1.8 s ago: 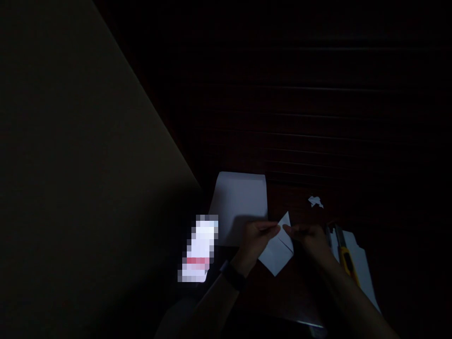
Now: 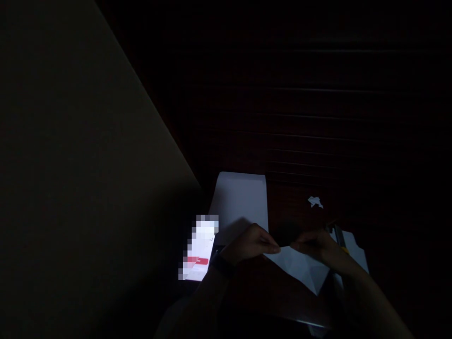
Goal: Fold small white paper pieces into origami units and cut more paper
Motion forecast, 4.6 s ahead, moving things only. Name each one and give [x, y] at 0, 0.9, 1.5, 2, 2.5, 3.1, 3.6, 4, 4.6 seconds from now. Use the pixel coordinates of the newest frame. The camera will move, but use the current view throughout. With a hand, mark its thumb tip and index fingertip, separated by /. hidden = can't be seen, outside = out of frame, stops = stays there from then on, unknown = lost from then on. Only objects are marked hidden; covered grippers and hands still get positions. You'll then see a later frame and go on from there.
small creased white paper square: [300, 266] [324, 271] [300, 283] [299, 259] [301, 253] [294, 245] [282, 239] [280, 241] [287, 246]
left hand: [281, 250]/[282, 250] [272, 244]/[274, 243] [282, 255]/[281, 260] [282, 252]/[282, 228] [276, 231]/[277, 218] [288, 236]/[289, 229] [279, 224]/[282, 220] [278, 224]/[279, 219] [286, 237]/[284, 226]
right hand: [295, 244]/[297, 252] [315, 251]/[319, 260] [311, 260]/[307, 266] [300, 248]/[294, 236] [304, 241]/[299, 230] [301, 226]/[297, 232] [293, 223]/[287, 225] [294, 226]/[289, 223] [296, 228]/[293, 225]

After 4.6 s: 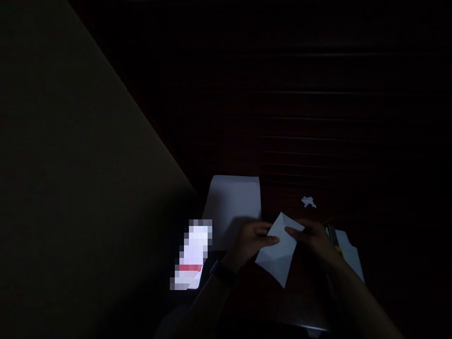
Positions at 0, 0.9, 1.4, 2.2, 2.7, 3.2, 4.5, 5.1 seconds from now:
left hand: [279, 239]/[277, 228] [280, 246]/[278, 239] [276, 240]/[278, 233] [279, 238]/[279, 247] [279, 229]/[284, 234] [275, 229]/[280, 234] [281, 238]/[280, 227] [275, 227]/[281, 229]
right hand: [289, 229]/[286, 226] [291, 234]/[288, 240] [291, 240]/[284, 233] [292, 237]/[292, 245] [290, 230]/[290, 235] [290, 226]/[290, 211] [279, 228]/[275, 225] [280, 227]/[274, 222]

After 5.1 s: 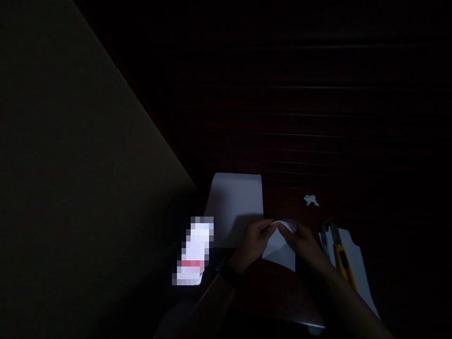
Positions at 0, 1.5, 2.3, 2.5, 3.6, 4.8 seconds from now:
small creased white paper square: [280, 246] [277, 247] [278, 249] [280, 248] [283, 252] [281, 286]
left hand: [277, 225]/[283, 228] [279, 230]/[281, 220] [280, 232]/[281, 223] [281, 235]/[281, 221] [283, 236]/[279, 235] [283, 264]/[278, 260]
right hand: [282, 226]/[276, 220] [287, 230]/[283, 218] [284, 227]/[282, 227] [283, 227]/[284, 225] [285, 229]/[284, 234] [285, 253]/[282, 253]

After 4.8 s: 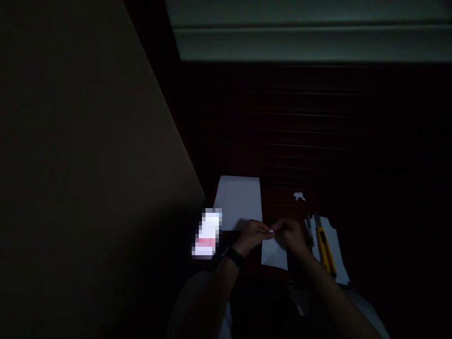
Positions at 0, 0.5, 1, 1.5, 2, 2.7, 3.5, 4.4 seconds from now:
small creased white paper square: [274, 250] [272, 255] [270, 248] [265, 236] [266, 218] [268, 223] [266, 208] [270, 208]
left hand: [275, 233]/[272, 234] [271, 239]/[268, 244] [271, 228]/[274, 232] [265, 217]/[265, 224] [262, 209]/[262, 212] [267, 218]/[269, 216] [261, 208]/[259, 204] [264, 211]/[265, 209]
right hand: [277, 228]/[275, 229] [274, 231]/[272, 233] [273, 231]/[273, 234] [269, 223]/[269, 226] [272, 215]/[270, 210] [275, 214]/[274, 209] [270, 214]/[271, 208] [280, 206]/[277, 206]

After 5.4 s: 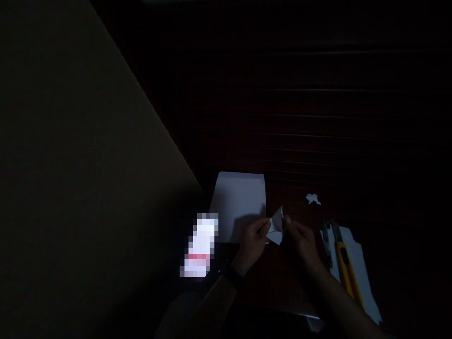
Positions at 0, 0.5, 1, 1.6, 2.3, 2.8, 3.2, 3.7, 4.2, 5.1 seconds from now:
small creased white paper square: [276, 226] [279, 229] [281, 227] [272, 229] [274, 235] [276, 238] [275, 239] [278, 239] [277, 239] [277, 233]
left hand: [271, 223]/[275, 221] [273, 227]/[274, 221] [280, 233]/[281, 219] [270, 223]/[272, 221] [274, 230]/[277, 224] [275, 233]/[277, 223] [273, 235]/[276, 226] [275, 233]/[278, 225] [276, 235]/[278, 225] [279, 236]/[278, 220]
right hand: [288, 221]/[281, 229] [279, 228]/[277, 225] [283, 224]/[284, 221] [288, 224]/[286, 220] [283, 229]/[279, 222] [284, 230]/[282, 225] [281, 234]/[281, 225] [285, 232]/[287, 231] stops

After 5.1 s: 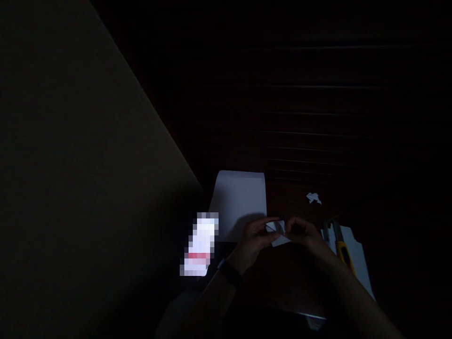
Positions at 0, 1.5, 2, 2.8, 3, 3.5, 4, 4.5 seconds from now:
small creased white paper square: [278, 233] [272, 224] [274, 226] [275, 228] stops
left hand: [280, 235]/[279, 219] [275, 227]/[277, 218] [276, 226]/[279, 218] [276, 227]/[275, 216] [275, 228]/[273, 217] [276, 229]/[270, 218] [273, 225]/[271, 220] [277, 227]/[276, 222]
right hand: [285, 234]/[290, 232] [285, 222]/[278, 220] [282, 227]/[281, 223] unknown

